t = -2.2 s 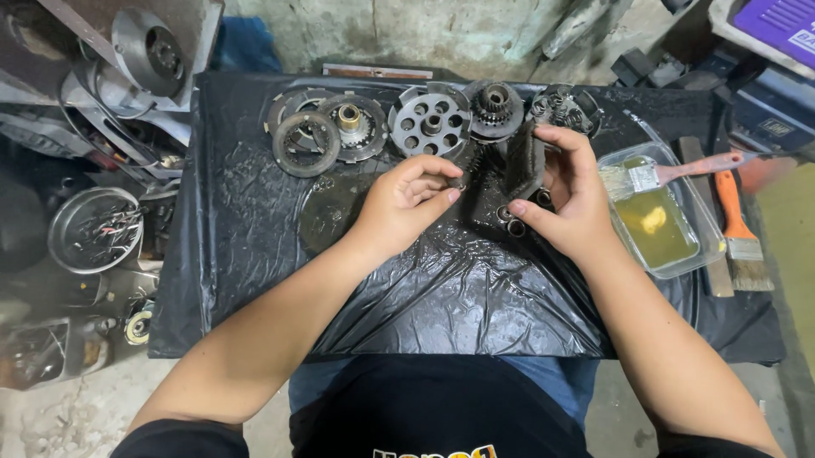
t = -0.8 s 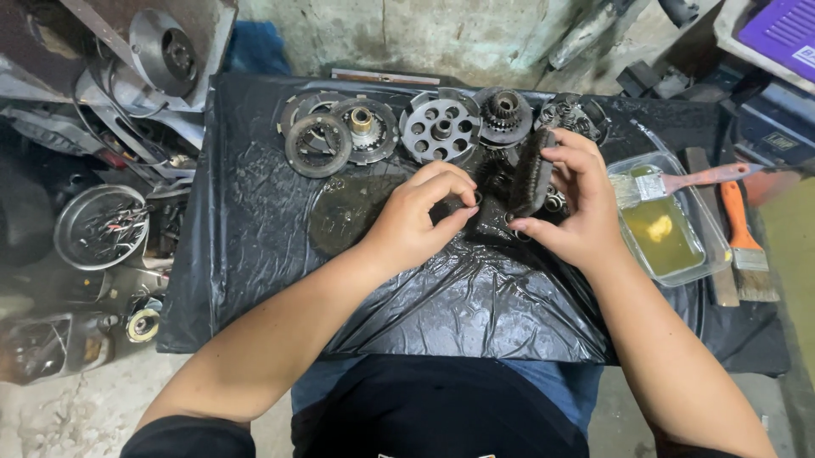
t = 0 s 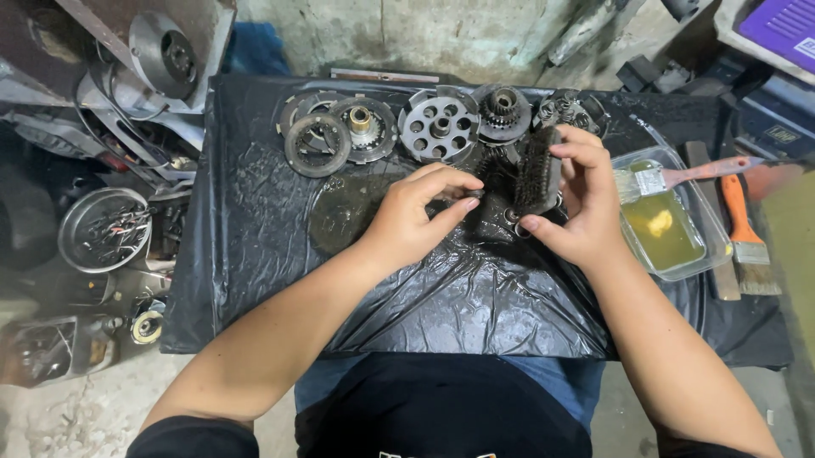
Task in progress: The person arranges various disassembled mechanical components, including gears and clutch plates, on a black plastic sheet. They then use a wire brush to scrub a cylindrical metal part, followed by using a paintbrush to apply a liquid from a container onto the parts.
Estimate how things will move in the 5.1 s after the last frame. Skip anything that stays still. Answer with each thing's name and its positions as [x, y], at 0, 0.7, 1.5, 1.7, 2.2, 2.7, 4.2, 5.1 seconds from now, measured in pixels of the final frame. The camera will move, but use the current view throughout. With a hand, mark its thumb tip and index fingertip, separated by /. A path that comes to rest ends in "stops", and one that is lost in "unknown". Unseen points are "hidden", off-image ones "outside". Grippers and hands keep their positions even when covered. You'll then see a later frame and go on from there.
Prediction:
wooden block wire brush: [539, 172] [516, 187] [520, 184] [518, 186] [512, 190] [506, 188] [509, 186] [525, 165]
right hand: [523, 219]/[563, 152] [511, 237]/[538, 168] [510, 235]/[548, 130] [503, 242]/[539, 134] [498, 244]/[530, 144] [495, 241]/[526, 142] [494, 237]/[529, 139] [497, 216]/[555, 124]

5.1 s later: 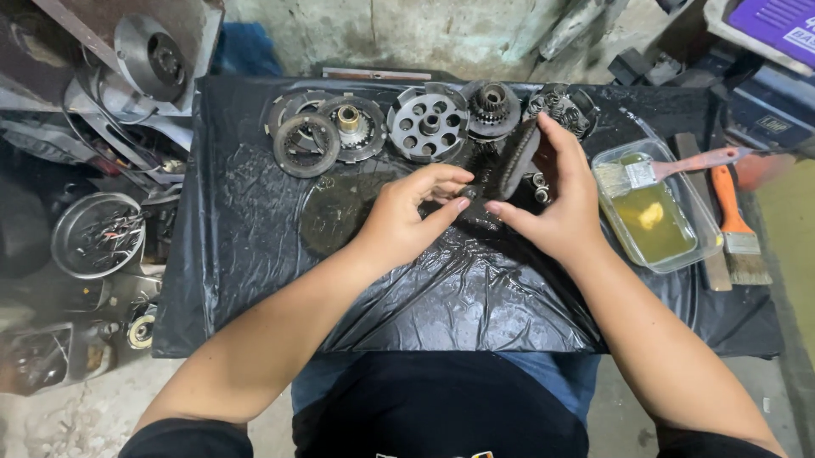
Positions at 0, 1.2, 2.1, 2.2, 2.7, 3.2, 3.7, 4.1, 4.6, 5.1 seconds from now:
wooden block wire brush: [513, 160] [517, 161] [507, 175] [505, 180] [511, 172] [524, 173] [500, 186] [495, 194] [493, 185] [491, 184]
left hand: [464, 200]/[469, 176] [465, 203]/[474, 186] [466, 208]/[468, 193] [465, 206]/[466, 190] [462, 200]/[464, 177] [460, 197]/[462, 178] [461, 197]/[461, 172] [468, 203]/[470, 187] [464, 201]/[470, 186] [466, 202]/[467, 177]
right hand: [487, 212]/[542, 118] [495, 209]/[537, 121] [493, 217]/[520, 142] [492, 231]/[515, 148] [503, 210]/[524, 138] [573, 193]/[515, 139] [502, 226]/[505, 146] [480, 233]/[490, 168] [479, 230]/[495, 168] [478, 226]/[496, 167]

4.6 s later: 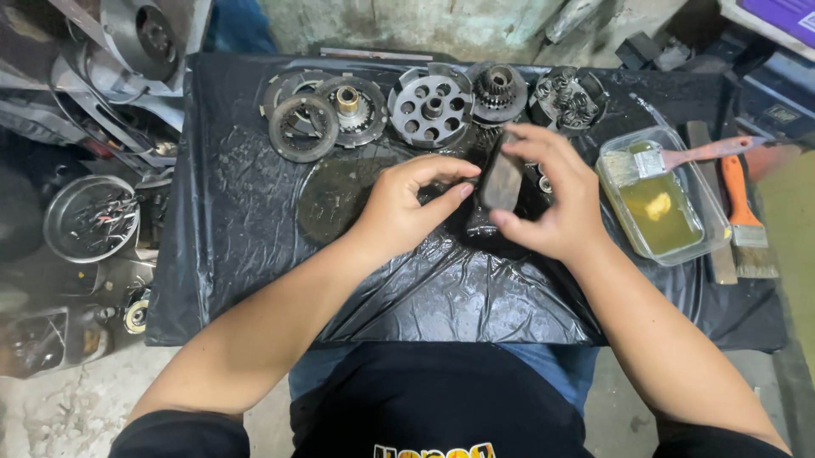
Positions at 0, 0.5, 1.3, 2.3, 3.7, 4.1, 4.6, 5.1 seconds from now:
wooden block wire brush: [500, 172] [498, 170] [503, 162] [495, 183] [498, 179] [524, 149] [496, 188] [502, 169]
left hand: [469, 188]/[476, 172] [471, 189]/[473, 163] [467, 184]/[470, 163] [463, 180]/[467, 158] [469, 183]/[469, 169] [465, 176]/[465, 160] [468, 185]/[473, 170] [469, 184]/[470, 167]
right hand: [485, 219]/[503, 154] [484, 215]/[504, 153] [491, 196]/[517, 145] [479, 235]/[502, 163] [486, 224]/[511, 150] [508, 183]/[546, 123] [482, 235]/[505, 154] [491, 207]/[523, 134]

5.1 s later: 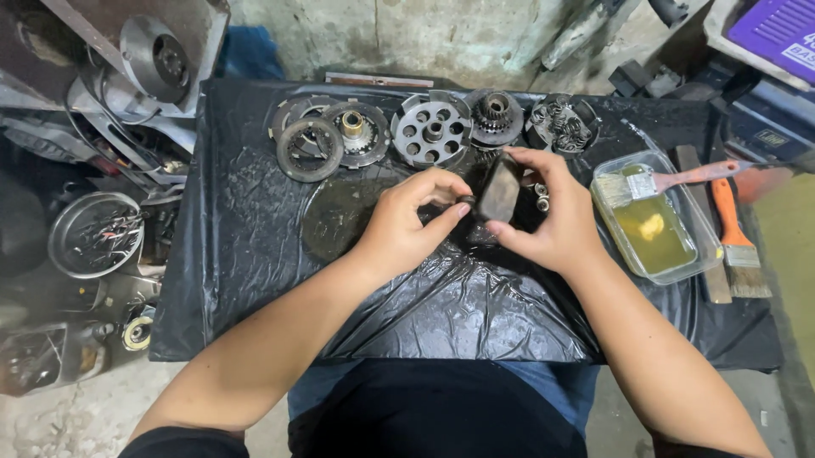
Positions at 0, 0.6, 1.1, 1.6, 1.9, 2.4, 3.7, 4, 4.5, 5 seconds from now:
wooden block wire brush: [498, 192] [487, 204] [509, 182] [509, 192] [515, 186] [517, 183] [502, 208] [500, 214] [506, 208] [518, 198]
left hand: [466, 206]/[467, 190] [467, 206]/[467, 180] [461, 201]/[462, 182] [459, 198]/[458, 178] [464, 208]/[471, 188] [468, 216]/[478, 193] [469, 212]/[466, 174] [467, 208]/[460, 168] [465, 204]/[465, 178] [469, 208]/[472, 188]
right hand: [487, 228]/[517, 160] [476, 244]/[506, 170] [498, 223]/[534, 150] [487, 236]/[529, 163] [494, 231]/[539, 154] [496, 227]/[543, 147] [544, 241]/[500, 189] [535, 246]/[499, 196] [549, 217]/[502, 187] [572, 185]/[504, 179]

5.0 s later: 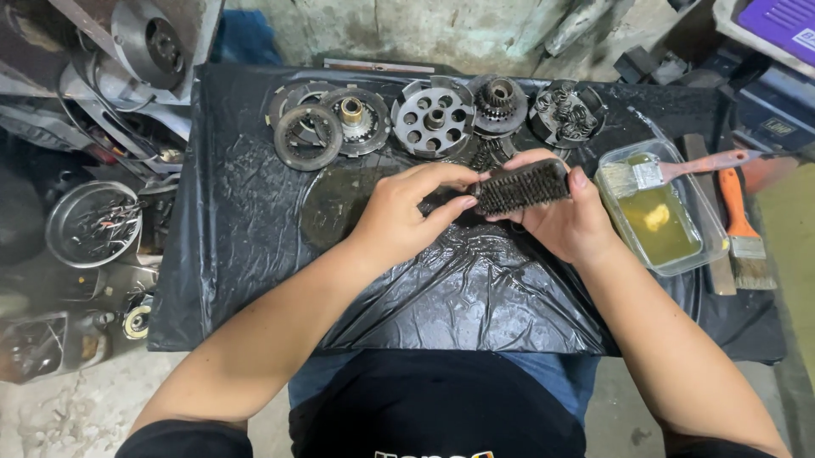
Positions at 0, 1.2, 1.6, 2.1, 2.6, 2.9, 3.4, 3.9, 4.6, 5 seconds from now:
wooden block wire brush: [522, 187] [486, 211] [493, 208] [493, 206] [493, 205] [489, 207] [518, 171] [563, 132] [561, 139] [559, 139]
small cylindrical metal bushing: [471, 191] [463, 174] [459, 169] [456, 175] [467, 181] [468, 185] [489, 225] [511, 265] [503, 246] [499, 236]
left hand: [472, 197]/[476, 177] [461, 181]/[459, 158] [457, 179]/[458, 154] [454, 179]/[449, 146] [464, 187]/[460, 156] [468, 188]/[464, 159] [477, 223]/[485, 217] [498, 271]/[503, 254] [503, 287]/[512, 266] [506, 273]/[509, 260]
right hand: [579, 174]/[508, 167] [476, 259]/[490, 191] [488, 257]/[498, 183] [481, 248]/[500, 179] [480, 251]/[500, 180] [478, 255]/[501, 181] [500, 211]/[542, 142] [559, 163]/[595, 110] [552, 165]/[594, 108] [547, 168]/[594, 107]

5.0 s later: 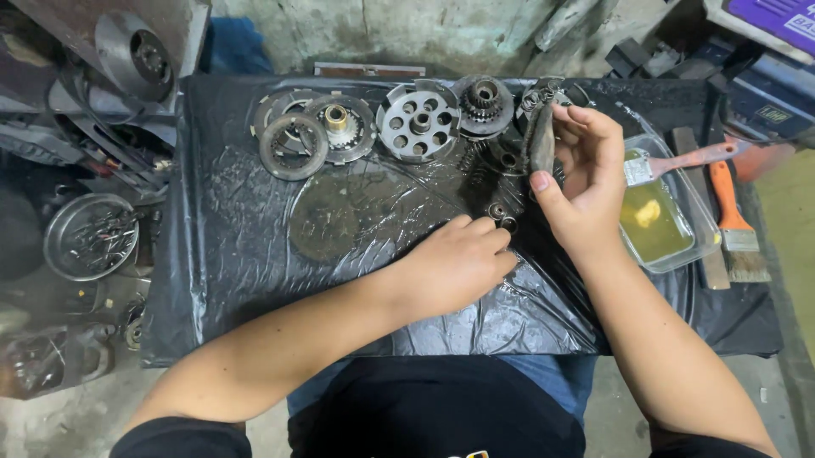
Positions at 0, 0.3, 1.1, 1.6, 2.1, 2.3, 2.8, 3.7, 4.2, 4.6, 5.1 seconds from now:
wooden block wire brush: [541, 142] [540, 149] [470, 208] [466, 210] [467, 217] [467, 214] [467, 212] [463, 217] [462, 215] [469, 212] [457, 225]
small cylindrical metal bushing: [485, 242] [481, 232] [449, 183] [447, 185] [447, 185] [449, 187] [449, 188] [445, 187] [445, 183] [440, 173] [443, 180]
left hand: [497, 277]/[499, 264] [480, 244]/[488, 228] [445, 193]/[446, 168] [446, 197]/[447, 173] [445, 193]/[449, 172] [447, 194]/[451, 174] [447, 199]/[449, 176] [445, 197]/[449, 174] [444, 194]/[446, 169] [437, 179]/[441, 157] [441, 185]/[445, 167]
right hand: [530, 172]/[575, 109] [529, 191]/[574, 114] [455, 258]/[464, 197] [454, 257]/[464, 198] [455, 263]/[466, 201] [454, 265]/[466, 202] [454, 261]/[464, 200] [452, 264]/[459, 204] [452, 263]/[462, 204] [455, 259]/[468, 198] [448, 270]/[452, 214]

